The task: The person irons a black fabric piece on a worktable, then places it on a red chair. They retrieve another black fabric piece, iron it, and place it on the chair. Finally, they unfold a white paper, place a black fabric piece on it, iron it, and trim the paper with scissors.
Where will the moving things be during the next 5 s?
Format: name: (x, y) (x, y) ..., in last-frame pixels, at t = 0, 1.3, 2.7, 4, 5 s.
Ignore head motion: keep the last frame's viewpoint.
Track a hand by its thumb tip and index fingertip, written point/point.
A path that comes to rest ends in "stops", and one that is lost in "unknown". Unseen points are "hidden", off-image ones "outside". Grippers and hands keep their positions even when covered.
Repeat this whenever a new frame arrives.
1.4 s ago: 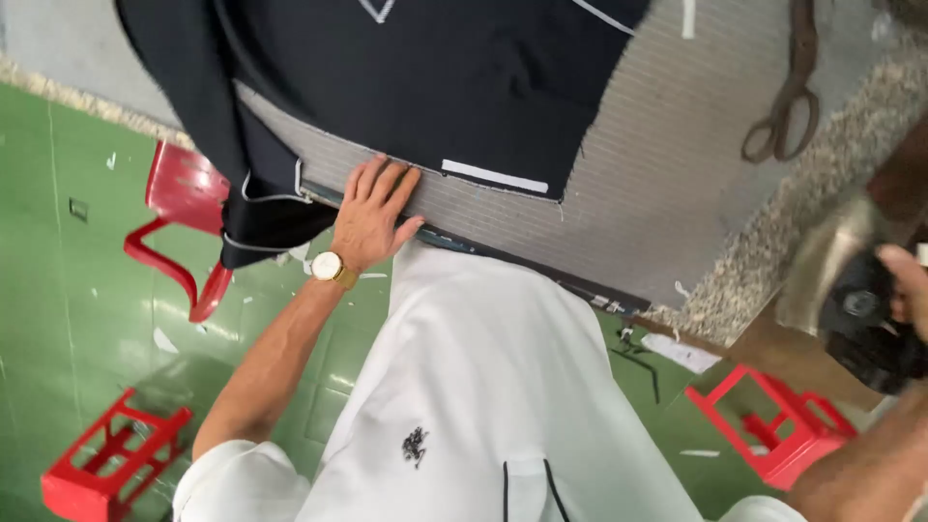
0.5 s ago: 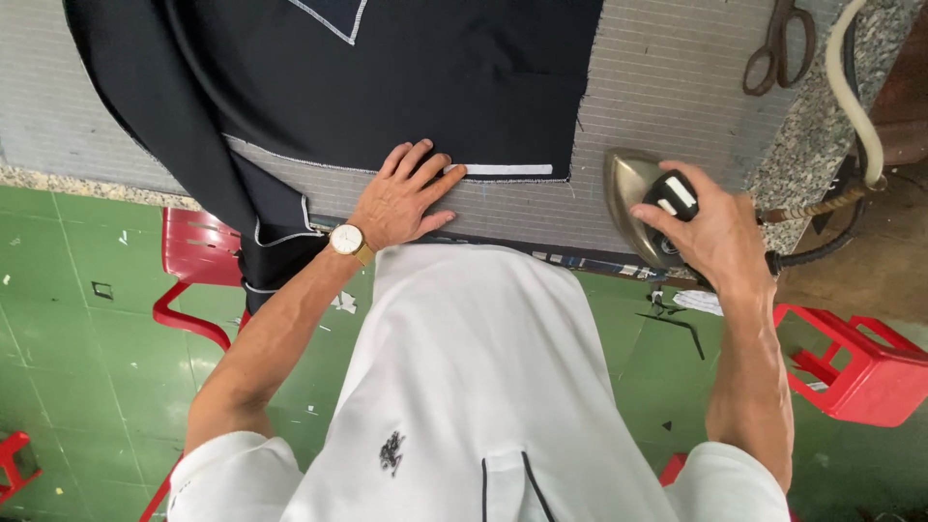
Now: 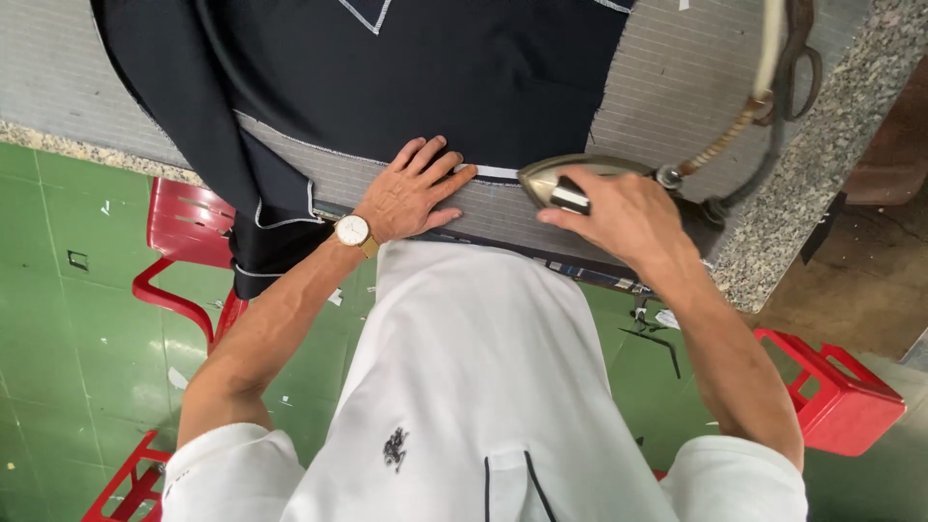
steam iron with black handle: (602, 191) (671, 211) (693, 271) (701, 189) (701, 189)
white tape strip: (503, 174) (460, 187) (602, 186) (508, 174) (510, 173)
left hand: (466, 213)/(477, 167) (450, 182)/(447, 195) (576, 181)/(555, 205) (468, 169)/(457, 172) (500, 219)/(506, 177)
right hand: (546, 217)/(558, 180) (653, 191)/(669, 171) (670, 246)/(701, 252) (539, 186)/(528, 177) (536, 206)/(546, 175)

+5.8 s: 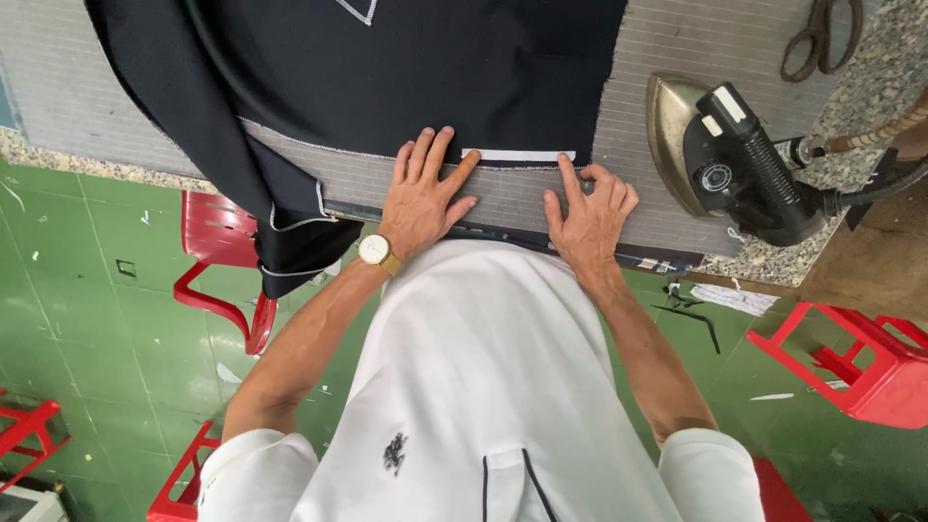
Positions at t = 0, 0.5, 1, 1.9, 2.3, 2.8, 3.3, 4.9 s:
steam iron with black handle: (728, 160) (728, 160) (728, 160) (700, 166) (620, 180) (616, 177) (641, 179) (514, 163)
left hand: (479, 196)/(480, 152) (474, 197)/(477, 155) (472, 198)/(472, 153) (475, 200)/(473, 158) (478, 202)/(479, 157) (475, 202)/(479, 159) (474, 200)/(479, 159) (346, 38)/outside
right hand: (547, 191)/(560, 157) (550, 191)/(561, 157) (606, 197)/(621, 165) (661, 165)/(690, 111) (569, 222)/(583, 159) (569, 205)/(576, 169) (597, 202)/(603, 168) (445, 196)/(451, 158)

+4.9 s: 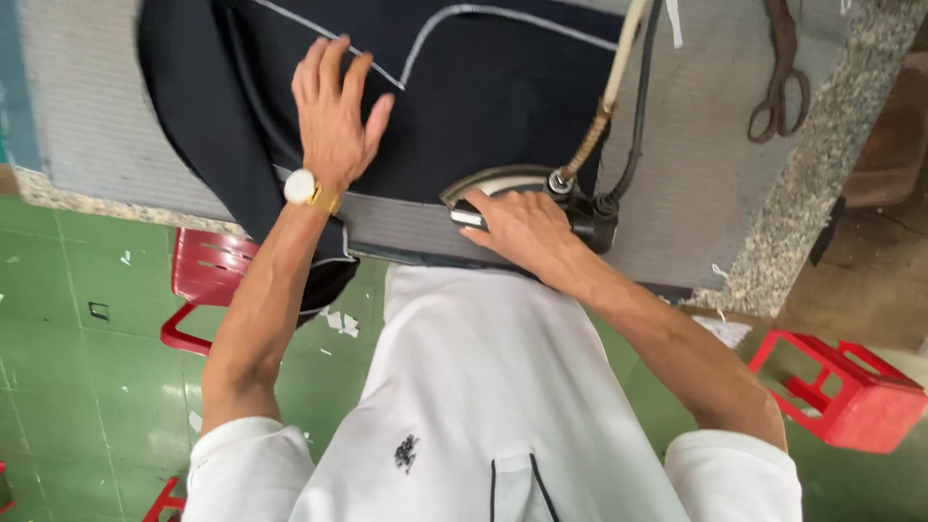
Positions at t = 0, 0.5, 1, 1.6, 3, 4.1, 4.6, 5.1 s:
steam iron with black handle: (525, 203) (548, 214) (601, 225) (679, 243) (577, 211) (706, 215) (730, 218) (710, 197)
black fabric piece with curved white stitching: (392, 123) (392, 123) (392, 123) (392, 123) (392, 123) (392, 123) (384, 123) (403, 255)
brown rectangular pressing block: hidden hidden outside (529, 202) (419, 127) outside outside outside
right hand: (466, 232)/(471, 198) (493, 237)/(501, 217) (558, 236)/(564, 220) (654, 243)/(669, 220) (530, 228)/(543, 215) (705, 183)/(739, 159) (695, 202)/(713, 184) (492, 260)/(470, 253)

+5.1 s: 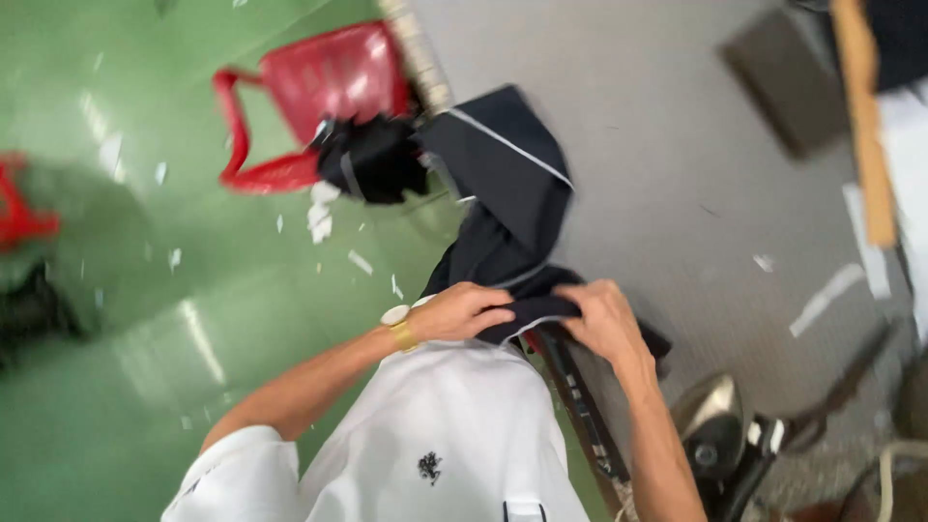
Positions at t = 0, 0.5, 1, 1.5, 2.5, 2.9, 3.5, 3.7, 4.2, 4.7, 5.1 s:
black fabric piece with curved white stitching: (515, 246) (433, 289) (268, 142) (318, 164) (318, 164) hidden hidden hidden hidden hidden hidden
black fabric piece with white edging: hidden hidden hidden (371, 148) (279, 175) (388, 185) (610, 135) (634, 148) (615, 134) (604, 181) (584, 192)
left hand: (512, 318)/(498, 318) (374, 309)/(371, 306) (227, 187)/(227, 172) (327, 261)/(328, 255) (253, 141)/(264, 139) (368, 216)/(374, 238) outside (621, 36)/(634, 16) (594, 162)/(619, 140) (555, 17)/(577, 30) (647, 58)/(627, 30)
right hand: (561, 317)/(554, 296) (424, 253)/(438, 245) (260, 64)/(271, 46) (355, 190)/(371, 192) (266, 197)/(244, 184) (390, 194)/(452, 140) (831, 344)/(869, 336) (703, 309)/(722, 300) (673, 279)/(673, 283) (719, 388)/(725, 385) (741, 331)/(732, 328)

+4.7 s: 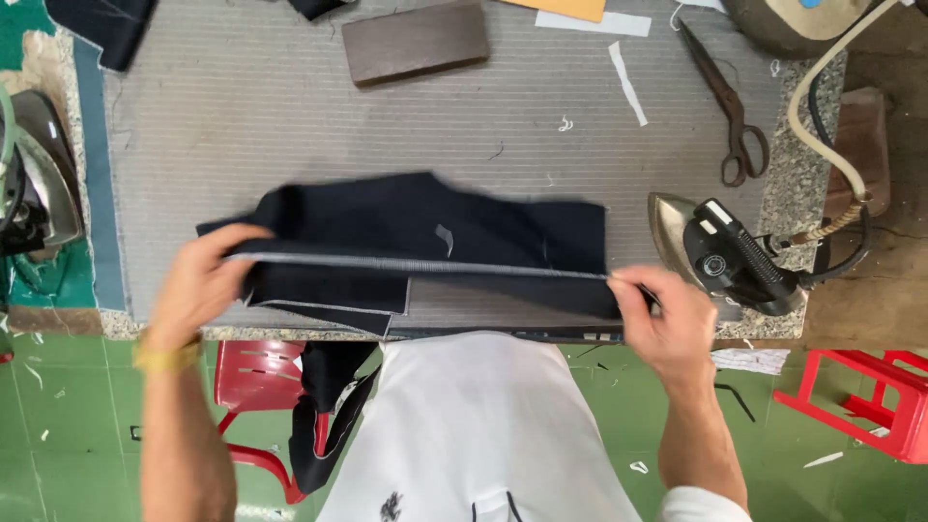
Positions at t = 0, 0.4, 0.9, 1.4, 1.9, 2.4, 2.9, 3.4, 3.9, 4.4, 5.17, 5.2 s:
steam iron with black handle: (721, 257) (721, 257) (721, 257) (721, 257) (625, 212) (491, 150) (679, 217) (733, 223) stops
white tape strip: (626, 83) (626, 83) (626, 83) (626, 83) (626, 83) (626, 83) (626, 83) (626, 101) (531, 173) (514, 180) stops
left hand: (247, 258)/(269, 238) (319, 185)/(291, 184) (417, 174)/(411, 143) (456, 224)/(436, 185) (442, 210)/(408, 178) (385, 188)/(380, 174) (580, 92)/(581, 81) (601, 75)/(600, 84) (499, 173)/(489, 188) (486, 180)/(489, 176) (491, 168)/(492, 172) (492, 169)/(492, 173)
right hand: (620, 282)/(621, 273) (596, 206)/(593, 206) (617, 117)/(630, 97) (693, 245)/(737, 202) (586, 228)/(612, 200) (418, 167)/(439, 154) (648, 191)/(670, 203) (705, 196)/(723, 210) (725, 163)/(744, 154) (536, 184)/(529, 172) (545, 187)/(540, 184) (548, 187)/(542, 184)

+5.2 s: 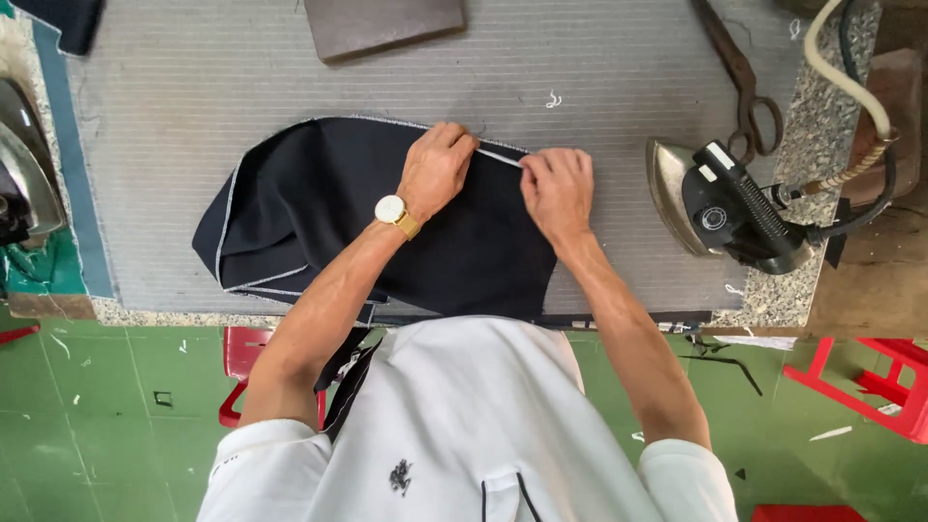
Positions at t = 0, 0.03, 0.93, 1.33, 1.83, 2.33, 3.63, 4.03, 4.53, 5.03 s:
white tape strip: (502, 158) (503, 158) (512, 156) (523, 158) stops
left hand: (471, 148)/(473, 152) (472, 149)/(473, 153) (509, 203)/(507, 161) (525, 216)/(518, 167) (517, 212)/(506, 163) (512, 209)/(499, 158) (510, 200)/(492, 152) (510, 201)/(498, 153) stops
right hand: (530, 168)/(525, 164) (533, 167)/(528, 164) (519, 206)/(530, 174) (533, 210)/(551, 176) (532, 212)/(551, 177) (533, 208)/(551, 174) stops

